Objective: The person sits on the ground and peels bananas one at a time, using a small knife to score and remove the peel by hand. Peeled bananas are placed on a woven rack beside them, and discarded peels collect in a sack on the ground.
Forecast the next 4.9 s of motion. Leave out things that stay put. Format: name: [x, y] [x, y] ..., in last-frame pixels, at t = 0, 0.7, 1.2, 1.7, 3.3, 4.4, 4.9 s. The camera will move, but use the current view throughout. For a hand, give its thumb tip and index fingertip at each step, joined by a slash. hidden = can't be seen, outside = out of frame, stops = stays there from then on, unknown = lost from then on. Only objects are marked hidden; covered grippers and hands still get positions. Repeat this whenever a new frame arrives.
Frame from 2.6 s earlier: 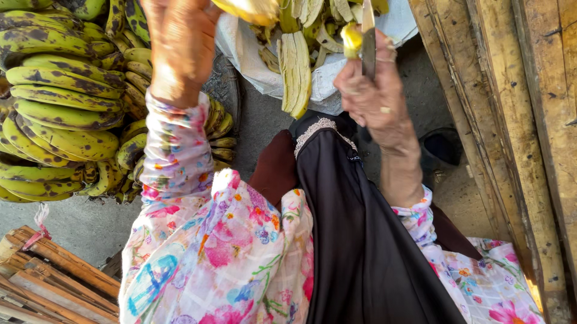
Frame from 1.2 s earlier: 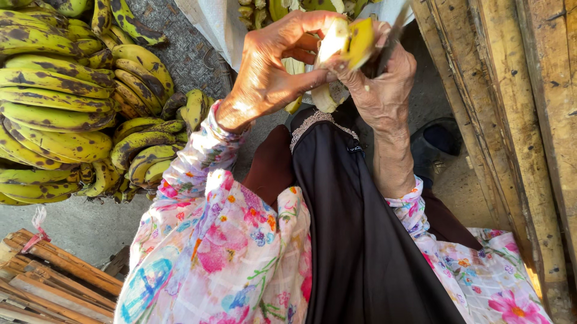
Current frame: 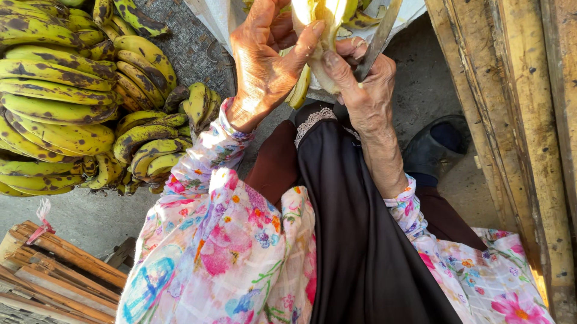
small knife with dark handle: [371, 54] [391, 50] [309, 59] [300, 74] [306, 25] [360, 45] hidden
banana: [317, 22] [284, 25] [281, 29] [279, 33] [318, 62] outside hidden
left hand: [318, 31]/outside outside unknown
right hand: [329, 56]/[329, 55] [351, 37]/[357, 35] [323, 81]/[313, 57] [316, 91]/[310, 67] [325, 65]/[336, 40] [359, 68]/[376, 44] [374, 66]/[375, 54]

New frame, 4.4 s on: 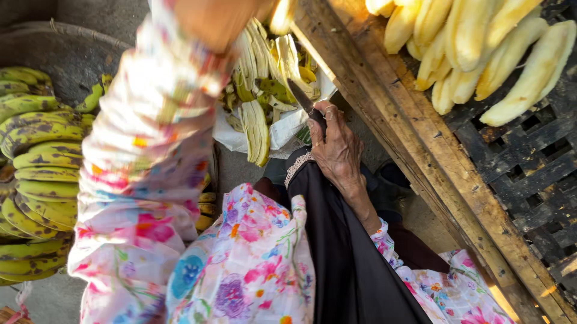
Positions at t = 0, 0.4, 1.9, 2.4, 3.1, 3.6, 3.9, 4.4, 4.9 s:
small knife with dark handle: [308, 106] hidden [300, 110] [291, 102] [306, 105] [317, 107] [279, 111] [267, 117] [297, 110]
spotted green-yellow banana: hidden hidden hidden [271, 106] [264, 122] [189, 94] [234, 91] [228, 88] [243, 94]
left hand: [260, 15]/outside [134, 148]/[144, 141] unknown
right hand: [311, 121]/[319, 105] [321, 119]/[321, 112] [309, 121]/[286, 112] [301, 118]/[292, 90] [292, 125]/[286, 111] [318, 102]/[311, 102] [287, 121]/[286, 94] [281, 130]/[270, 108] [280, 122]/[280, 101]

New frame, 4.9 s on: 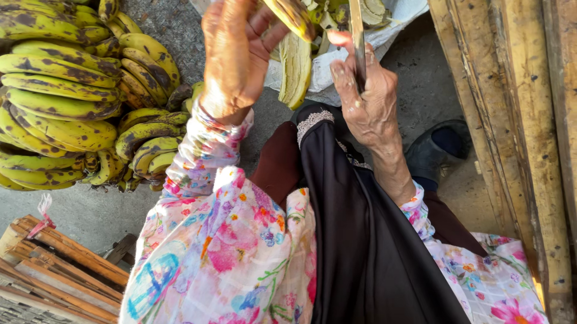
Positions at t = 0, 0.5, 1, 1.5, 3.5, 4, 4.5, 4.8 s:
small knife with dark handle: [359, 50] [345, 59] [389, 53] [359, 59] [312, 62] [309, 63] hidden hidden
spotted green-yellow banana: [290, 14] [317, 35] [307, 31] [318, 46] [277, 15] [287, 28] [302, 44] [310, 51]
left hand: outside [300, 14]/[310, 8] [333, 61]/[323, 16] [333, 74]/[330, 25] outside outside outside/[301, 16] [278, 8]/[307, 19]
right hand: [333, 63]/[338, 33] [336, 58]/[344, 48] [348, 57]/[347, 50] [338, 62]/[349, 51] [324, 77]/[319, 56] [323, 79]/[317, 57] [319, 72]/[325, 52] [324, 66]/[331, 37]

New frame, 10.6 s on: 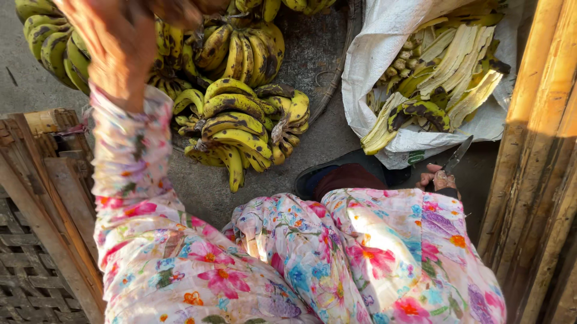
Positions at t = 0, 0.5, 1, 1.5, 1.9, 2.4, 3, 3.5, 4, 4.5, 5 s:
small knife with dark handle: [453, 160] [457, 166] [428, 173] [460, 171] [461, 156] [465, 172] [449, 155] [459, 155] [489, 180] [468, 155] [475, 171]
ripe yellow banana: hidden hidden hidden [315, 13] [425, 86] [437, 149] [436, 158] [432, 154] [390, 77] [458, 134] [443, 138]
dark overripe banana bunch: hidden [322, 43] [340, 71] stops
left hand: [117, 8]/outside [298, 34]/[300, 12] [348, 39]/[355, 29] outside [415, 107]/[419, 77] [431, 159]/[433, 141] [432, 187]/[446, 148] [430, 173]/[433, 144] [363, 39]/[381, 47] [459, 114]/[470, 114] [456, 172]/[472, 121]
right hand: [442, 169]/[431, 164] [445, 170]/[433, 164] [423, 166]/[404, 157] [463, 183]/[445, 162] [461, 181]/[463, 149] [463, 182]/[488, 159] [452, 174]/[456, 162] [472, 171]/[445, 155] [501, 191]/[472, 179] [446, 163]/[441, 143] [456, 160]/[449, 157]

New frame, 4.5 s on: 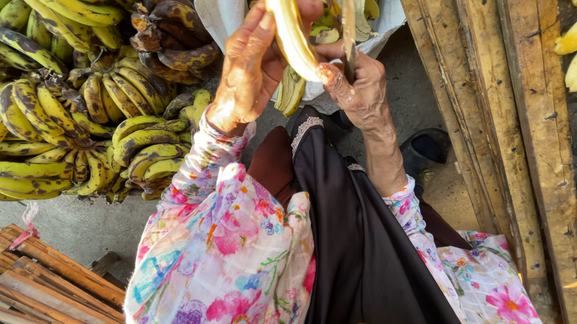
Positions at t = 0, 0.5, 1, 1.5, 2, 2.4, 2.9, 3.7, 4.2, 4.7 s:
small knife with dark handle: [349, 50] [371, 61] [402, 52] [349, 51] [331, 48] [335, 62] [336, 44] [314, 60] [309, 73] [303, 78]
ripe yellow banana: [292, 38] [304, 48] [304, 52] [288, 48] [262, 36] [277, 49] [285, 49] [291, 57] [272, 35] [282, 43]
left hand: [265, 18]/[293, 6] [328, 80]/[310, 11] [312, 60]/[306, 11] [283, 49]/outside [236, 5]/outside [236, 8]/[284, 23] [254, 21]/[272, 13] [271, 40]/[286, 20] outside outside/[262, 4]
right hand: [326, 74]/[320, 53] [340, 62]/[340, 62] [370, 56]/[355, 57] [318, 69]/[324, 44] [329, 70]/[334, 34] [304, 78]/[307, 76] [301, 76]/[315, 59] [309, 73]/[314, 71] [323, 90]/[317, 73] [317, 94]/[315, 74]

